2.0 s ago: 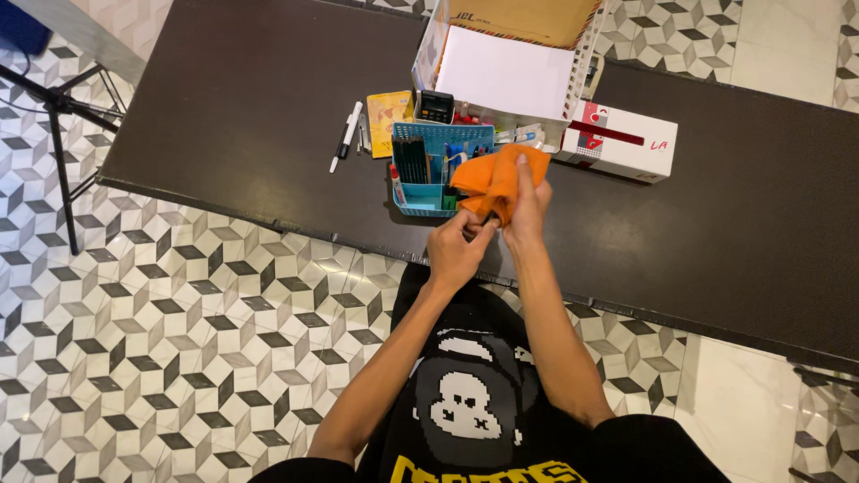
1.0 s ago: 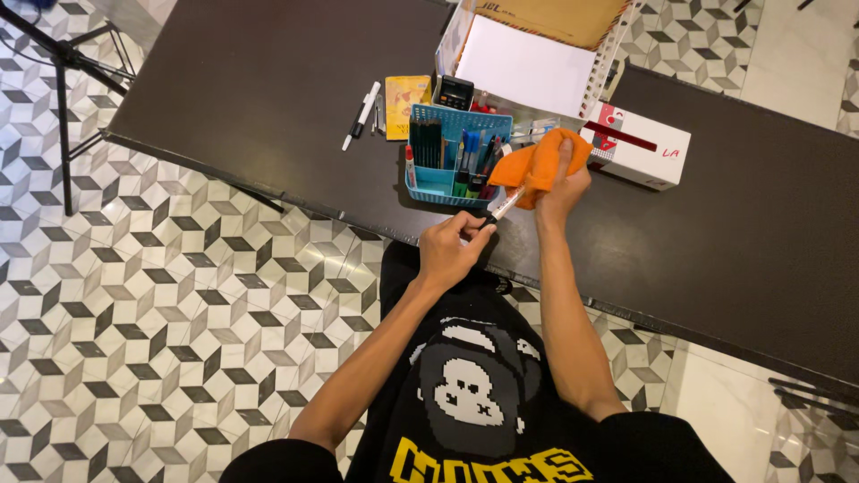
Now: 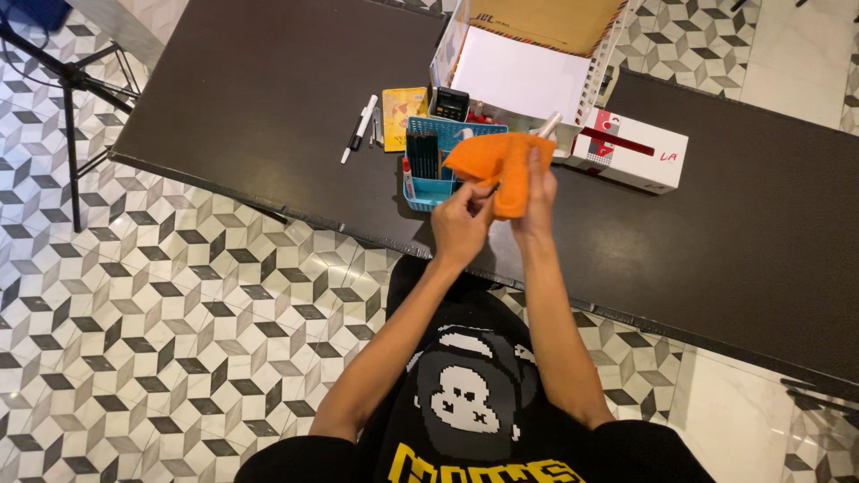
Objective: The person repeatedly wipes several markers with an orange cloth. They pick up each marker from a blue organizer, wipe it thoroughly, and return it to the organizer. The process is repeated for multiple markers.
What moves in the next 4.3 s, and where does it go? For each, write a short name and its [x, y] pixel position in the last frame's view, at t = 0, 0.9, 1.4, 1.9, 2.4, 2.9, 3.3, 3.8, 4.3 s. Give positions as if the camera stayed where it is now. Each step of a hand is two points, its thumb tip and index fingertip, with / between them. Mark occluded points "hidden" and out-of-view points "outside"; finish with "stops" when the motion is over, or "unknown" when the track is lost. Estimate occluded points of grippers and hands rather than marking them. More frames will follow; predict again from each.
orange cloth: [502, 166] [545, 163] [552, 169] [568, 174] [525, 188] [520, 186] [542, 179] [609, 171] [619, 200]
black-capped marker with red print: [522, 154] [524, 205] [520, 210] [526, 216] [517, 173] [533, 184] [527, 213] [531, 224] [502, 191]
left hand: [498, 196]/[488, 190] [510, 230]/[497, 226] [502, 233]/[492, 230] [505, 246]/[494, 242] [494, 207]/[484, 205] [511, 225]/[498, 220] [519, 231]/[507, 227] [500, 255]/[490, 250] [473, 226]/[465, 224]
right hand: [538, 152]/[519, 148] [582, 141]/[572, 139] [580, 144]/[568, 148] [592, 146]/[586, 157] [559, 166]/[539, 165] [549, 163]/[536, 163] [581, 156]/[561, 156] [655, 154]/[640, 152] [658, 185]/[644, 181]

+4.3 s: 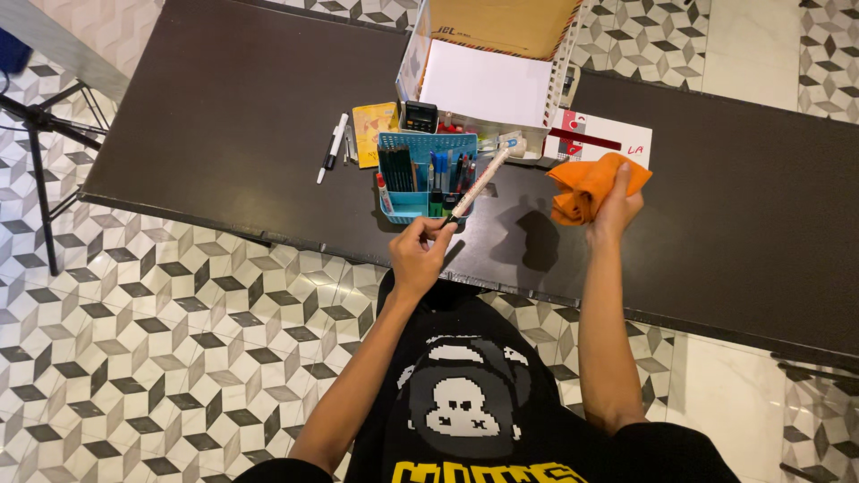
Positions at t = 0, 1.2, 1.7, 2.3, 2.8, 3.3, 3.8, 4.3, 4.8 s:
orange cloth: [593, 185] [560, 220] stops
black-capped marker with red print: [476, 188] [446, 182] [407, 210] [403, 228] [413, 193] [411, 185] [400, 195] [396, 191] [395, 191]
left hand: [452, 226]/[444, 225] [417, 205]/[414, 205] [385, 204]/[382, 195] [390, 198]/[393, 192] [392, 189]/[393, 174] [409, 215]/[405, 208] [398, 227]/[394, 219] [367, 206]/[361, 194] [375, 191]/[368, 174]
right hand: [629, 166]/[616, 164] [532, 226]/[556, 201] [484, 178]/[490, 158] [399, 210]/[398, 200] [418, 173]/[418, 164] [416, 171]/[420, 160] [405, 172]/[407, 165] [401, 166]/[403, 159] [399, 169]/[402, 162]

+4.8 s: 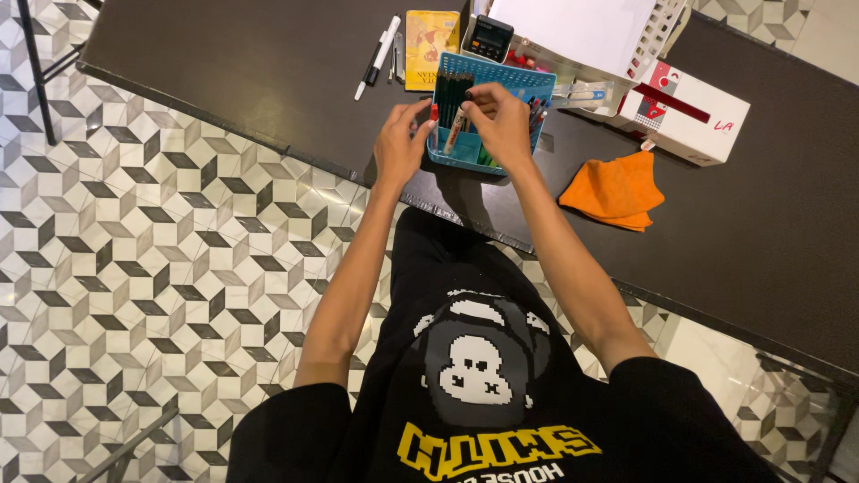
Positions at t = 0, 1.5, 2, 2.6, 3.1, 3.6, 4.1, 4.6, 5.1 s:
black-capped marker with red print: [455, 127] [452, 130] [451, 130] [448, 131] [450, 128] [448, 128] [448, 130] [447, 128] [461, 145]
left hand: [433, 123]/[429, 101] [432, 117]/[432, 104] [436, 121]/[437, 107] [437, 119]/[437, 106] [439, 116]/[438, 102] [437, 121]/[436, 97] [439, 122]/[435, 102] [438, 123]/[432, 90] [431, 115]/[424, 83]
right hand: [466, 103]/[471, 95] [456, 110]/[461, 101] [454, 110]/[458, 101] [449, 113]/[453, 104] [448, 113]/[452, 104] [446, 114]/[451, 104] [446, 115]/[450, 106] [448, 115]/[453, 98] [548, 126]/[553, 117]

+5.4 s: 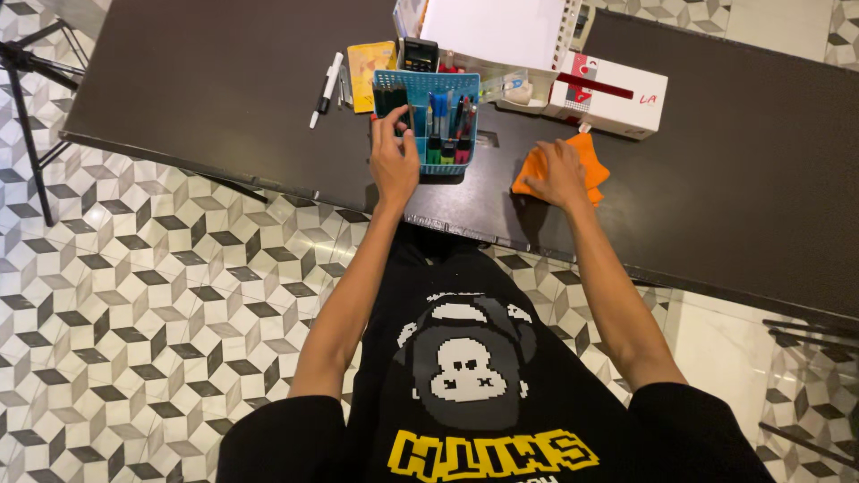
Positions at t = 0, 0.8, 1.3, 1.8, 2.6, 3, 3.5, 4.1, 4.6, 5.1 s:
orange cloth: [564, 172] [558, 181] [552, 192] [544, 190] [523, 193] [531, 200] stops
thick white marker with black cap: [331, 82] [331, 82] [331, 82] [331, 82] [331, 82] [334, 95] [334, 100] stops
left hand: [408, 133]/[404, 108] [434, 175]/[441, 167] [428, 184]/[432, 177] [413, 179]/[417, 171] [331, 129]/[330, 118] [343, 125]/[337, 112] [346, 118]/[339, 104] [352, 127]/[345, 111] [349, 125]/[341, 114] [342, 129]/[335, 115]
right hand: [524, 181]/[539, 141] [516, 197]/[550, 160] [507, 203]/[544, 168] [500, 200]/[538, 165] [490, 204]/[515, 167] [493, 205]/[519, 172] [493, 209]/[519, 176] stops

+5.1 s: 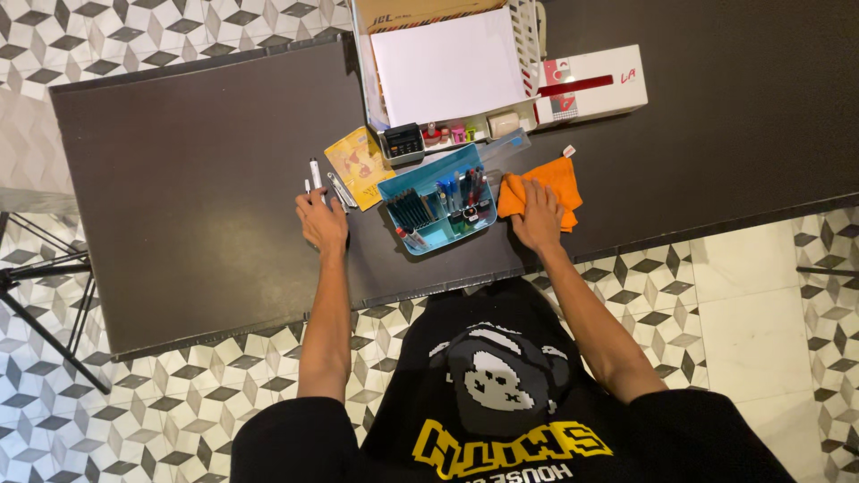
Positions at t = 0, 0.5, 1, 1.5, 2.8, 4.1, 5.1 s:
orange cloth: [542, 193] [539, 192] [545, 189] [592, 164] [682, 128] [701, 113] [662, 104]
thick white marker with black cap: [317, 181] [316, 183] [311, 183] [429, 106] [678, 156] [672, 139] [671, 118]
left hand: [335, 201]/[323, 190] [335, 205]/[319, 191] [321, 205]/[306, 189] [412, 147]/[411, 118] [657, 182]/[656, 165] [634, 157]/[638, 146] [648, 143]/[649, 122]
right hand: [514, 216]/[525, 179] [520, 198]/[529, 180] [567, 183]/[563, 169] [640, 157]/[622, 123] [716, 118]/[711, 107] [725, 103]/[741, 85] [715, 112]/[678, 90]

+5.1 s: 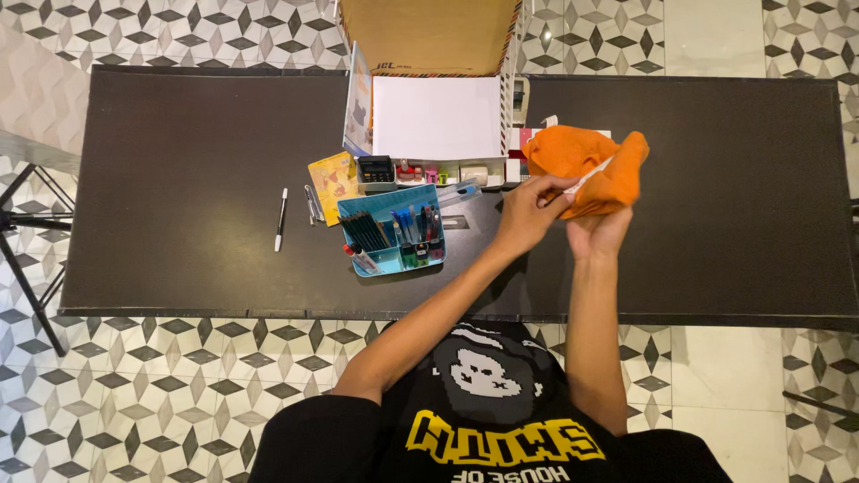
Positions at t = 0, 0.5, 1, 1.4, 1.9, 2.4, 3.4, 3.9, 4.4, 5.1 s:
orange cloth: [588, 166] [585, 177] [580, 180] [592, 180] [625, 176] [592, 171] [621, 170] [588, 182] [589, 179] [606, 169]
thick white marker with black cap: [588, 178] [571, 205] [568, 213] [574, 213] [583, 214] [595, 169] [587, 206] [586, 169] [574, 209] [577, 205]
left hand: [570, 199]/[572, 180] [569, 213]/[563, 200] [566, 222]/[559, 212] [562, 231]/[558, 219] [555, 234]/[550, 223] [577, 201]/[568, 193] [572, 226]/[567, 214] [564, 198]/[559, 188] [573, 218]/[566, 207] [561, 223]/[554, 213]
right hand: [629, 178]/[603, 156] [610, 174]/[593, 171] [612, 170]/[591, 173] [631, 168]/[605, 168] [665, 168]/[646, 160] [624, 170]/[604, 160] [655, 157]/[634, 157] [627, 175]/[607, 161] [616, 169]/[599, 168] [634, 152]/[619, 150]

